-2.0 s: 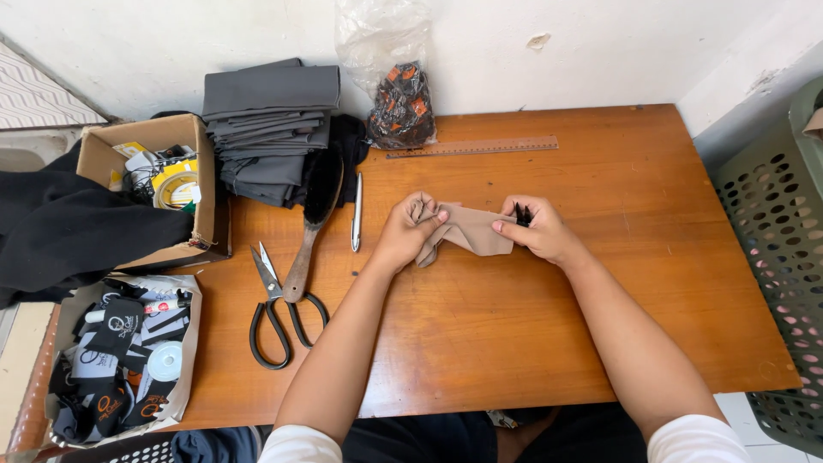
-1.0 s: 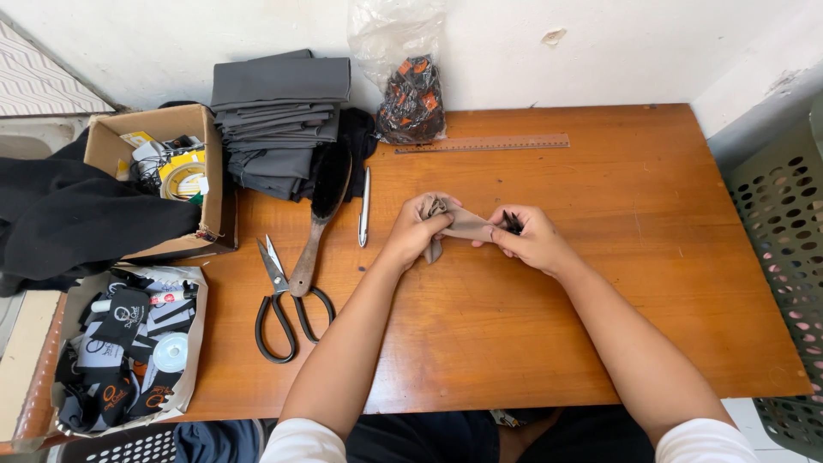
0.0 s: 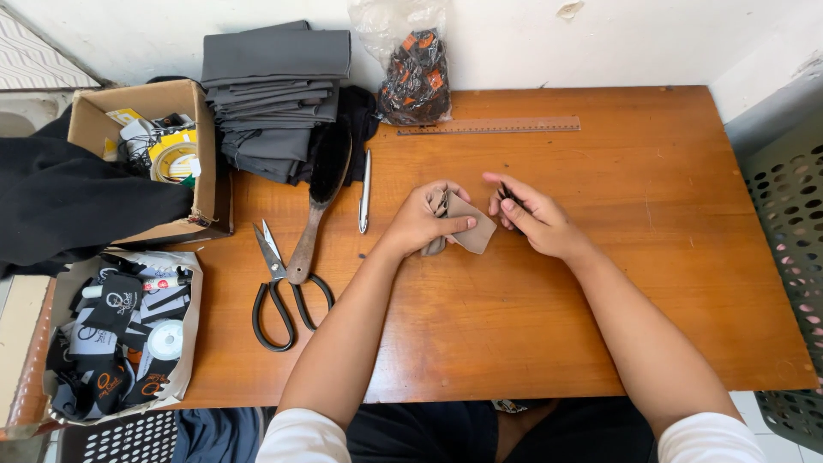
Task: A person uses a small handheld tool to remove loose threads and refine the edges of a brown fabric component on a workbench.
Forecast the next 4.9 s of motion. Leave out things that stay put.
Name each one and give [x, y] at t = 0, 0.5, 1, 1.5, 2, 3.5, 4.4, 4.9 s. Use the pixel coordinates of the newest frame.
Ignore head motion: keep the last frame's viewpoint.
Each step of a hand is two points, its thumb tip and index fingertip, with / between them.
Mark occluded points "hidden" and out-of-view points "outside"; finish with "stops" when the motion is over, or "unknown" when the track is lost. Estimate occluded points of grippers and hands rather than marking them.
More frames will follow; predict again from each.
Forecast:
small black thread snips: [511, 198] [490, 214] [495, 231] [493, 241] [491, 241] [496, 241] stops
left hand: [477, 223]/[468, 201] [473, 218]/[472, 203] [470, 224]/[468, 212] [469, 235]/[466, 224] stops
right hand: [506, 203]/[487, 179] [498, 208]/[480, 216] [492, 210]/[482, 232] [484, 216]/[473, 235] stops

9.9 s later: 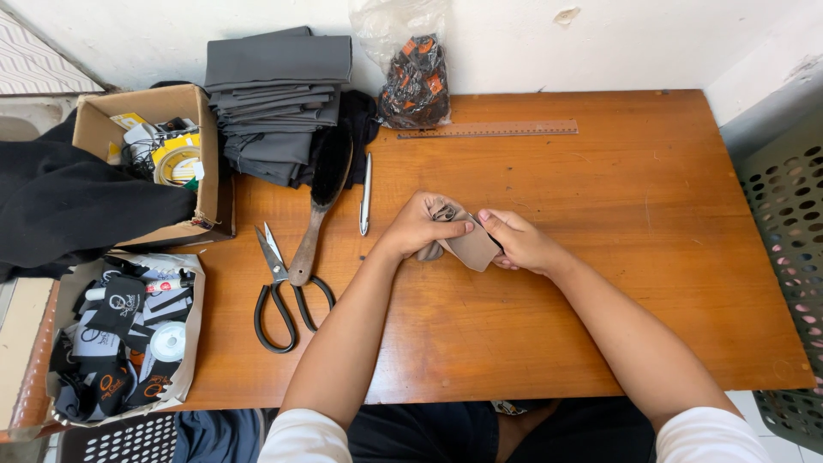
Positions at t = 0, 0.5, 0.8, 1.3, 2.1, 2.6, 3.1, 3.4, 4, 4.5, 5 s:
brown fabric piece: [465, 239] [464, 236] [464, 241] [464, 244] [461, 230] [458, 223] [460, 222] [462, 223] [462, 225] [463, 225] [463, 217]
small black thread snips: [496, 242] [501, 222] [500, 213] [498, 213] [506, 207] [502, 210] [509, 222] [505, 230] [502, 231] [504, 226] [516, 199]
left hand: [471, 235]/[469, 226] [470, 235]/[466, 225] [469, 241]/[467, 229] [471, 236]/[470, 227] [467, 235]/[461, 224] [460, 217]/[453, 209] [464, 221]/[454, 212] [465, 222]/[456, 213] [468, 222]/[458, 214] [466, 220]/[459, 214] [466, 213]/[458, 206]
right hand: [482, 215]/[466, 237] [500, 190]/[483, 220] [472, 226]/[473, 219] [472, 222]/[474, 216] [486, 213]/[486, 208] [485, 223]/[485, 216] [503, 192]/[492, 219] [491, 201]/[490, 235] [489, 205]/[491, 237] [492, 201]/[494, 234] [491, 210]/[492, 202]

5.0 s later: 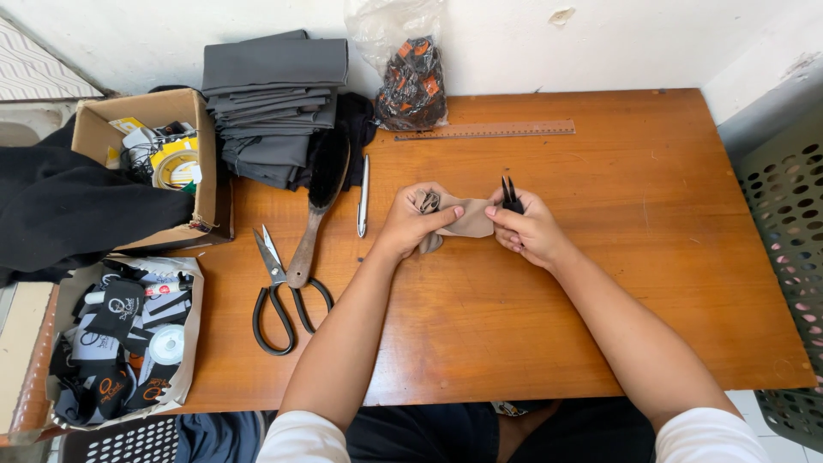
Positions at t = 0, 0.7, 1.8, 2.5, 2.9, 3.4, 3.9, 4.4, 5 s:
brown fabric piece: [459, 219] [461, 219] [448, 195] [448, 194] [467, 228] [474, 231] [474, 242] [469, 245] [463, 243]
small black thread snips: [512, 201] [515, 197] [513, 196] [510, 198] [539, 185] [538, 210] [532, 225] [511, 227] [505, 234]
left hand: [462, 214]/[455, 207] [463, 221]/[455, 211] [445, 186]/[437, 181] [446, 185]/[437, 179] [471, 234]/[461, 222] [462, 211]/[459, 202] [471, 235]/[451, 220] [470, 237]/[449, 222] [464, 211]/[467, 214]
right hand: [487, 211]/[488, 204] [492, 200]/[491, 199] [493, 196]/[492, 199] [486, 203]/[486, 199] [520, 184]/[512, 190] [515, 230]/[525, 228] [510, 231]/[532, 245] [489, 238]/[487, 232] [481, 248]/[510, 248]

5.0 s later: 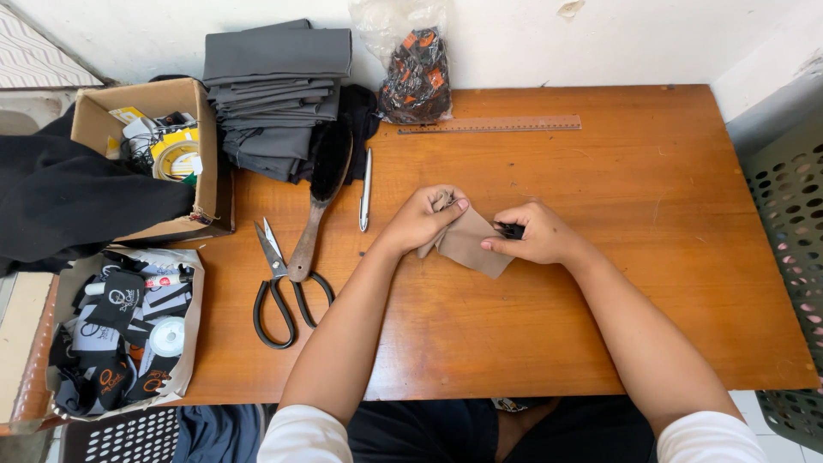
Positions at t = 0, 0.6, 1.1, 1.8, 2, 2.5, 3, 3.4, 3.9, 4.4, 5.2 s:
brown fabric piece: [467, 239] [462, 242] [464, 249] [474, 246] [476, 244] [476, 247] [477, 252] [478, 253] [479, 252] [480, 256] [473, 238]
small black thread snips: [509, 230] [515, 213] [507, 218] [512, 209] [513, 204] [512, 209] [507, 216] [506, 218] [514, 203] [504, 215] [494, 211]
left hand: [469, 206]/[472, 209] [480, 233]/[471, 207] [477, 246]/[469, 214] [475, 243]/[473, 216] [471, 237]/[471, 221] [476, 247]/[473, 231] [475, 242]/[471, 221] [473, 243]/[476, 209] [474, 241]/[484, 194] [477, 243]/[487, 190] [471, 222]/[462, 208]
right hand: [486, 244]/[515, 244] [490, 220]/[486, 210] [481, 233]/[481, 228] [484, 218]/[482, 214] [490, 210]/[489, 209] [483, 214]/[483, 210] [479, 230]/[479, 223] [476, 231]/[477, 222] [486, 211]/[484, 205] [474, 229]/[471, 219] [496, 203]/[486, 225]

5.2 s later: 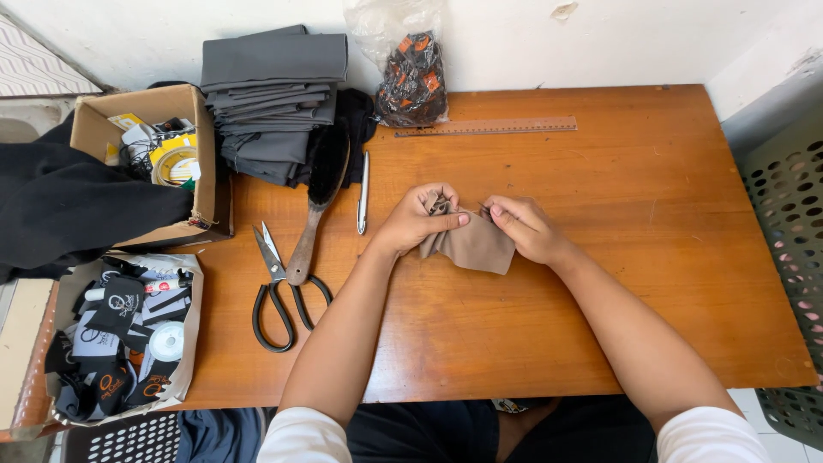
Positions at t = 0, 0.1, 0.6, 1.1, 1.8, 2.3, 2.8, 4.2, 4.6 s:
left hand: [468, 223]/[458, 210] [468, 227]/[456, 209] [470, 232]/[458, 206] [469, 231]/[458, 205] [473, 236]/[461, 211] [471, 231]/[463, 204] [474, 235]/[470, 219] stops
right hand: [492, 204]/[483, 226] [491, 207]/[488, 230] [486, 211]/[489, 236] [486, 210]/[494, 239] [484, 211]/[500, 239] stops

